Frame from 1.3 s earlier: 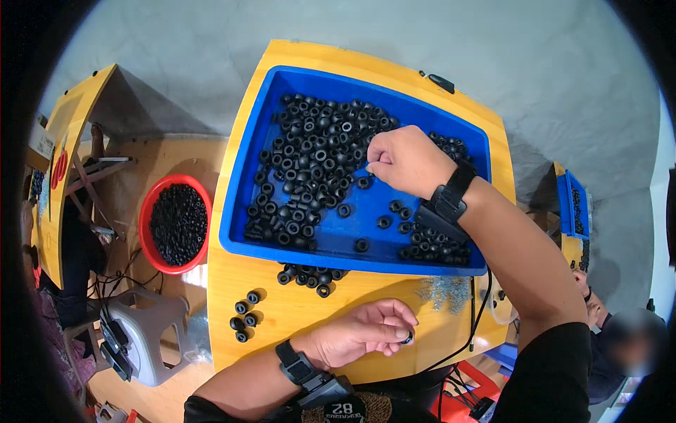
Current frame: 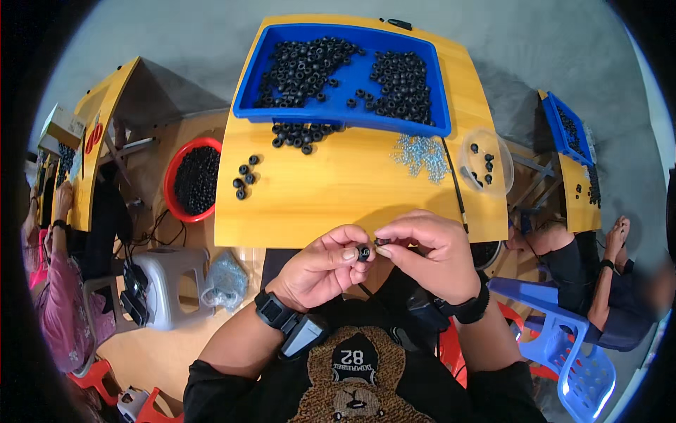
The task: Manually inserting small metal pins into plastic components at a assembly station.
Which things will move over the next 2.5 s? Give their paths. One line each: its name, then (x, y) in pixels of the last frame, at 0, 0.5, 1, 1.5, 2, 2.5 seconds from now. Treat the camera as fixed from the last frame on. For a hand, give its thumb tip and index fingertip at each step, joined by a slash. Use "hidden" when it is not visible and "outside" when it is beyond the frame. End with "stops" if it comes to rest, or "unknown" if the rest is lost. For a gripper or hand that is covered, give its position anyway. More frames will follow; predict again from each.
round black plastic shell: (363, 253) (358, 273) (361, 275) stops
small black plastic plunger: (381, 242) (364, 278) (363, 281) (369, 279) stops
left hand: (346, 254)/(362, 240) (344, 274)/(358, 260) (349, 275)/(362, 265) stops
right hand: (389, 251)/(381, 237) (376, 283)/(366, 272) (374, 284)/(365, 270) (377, 286)/(372, 275) stops

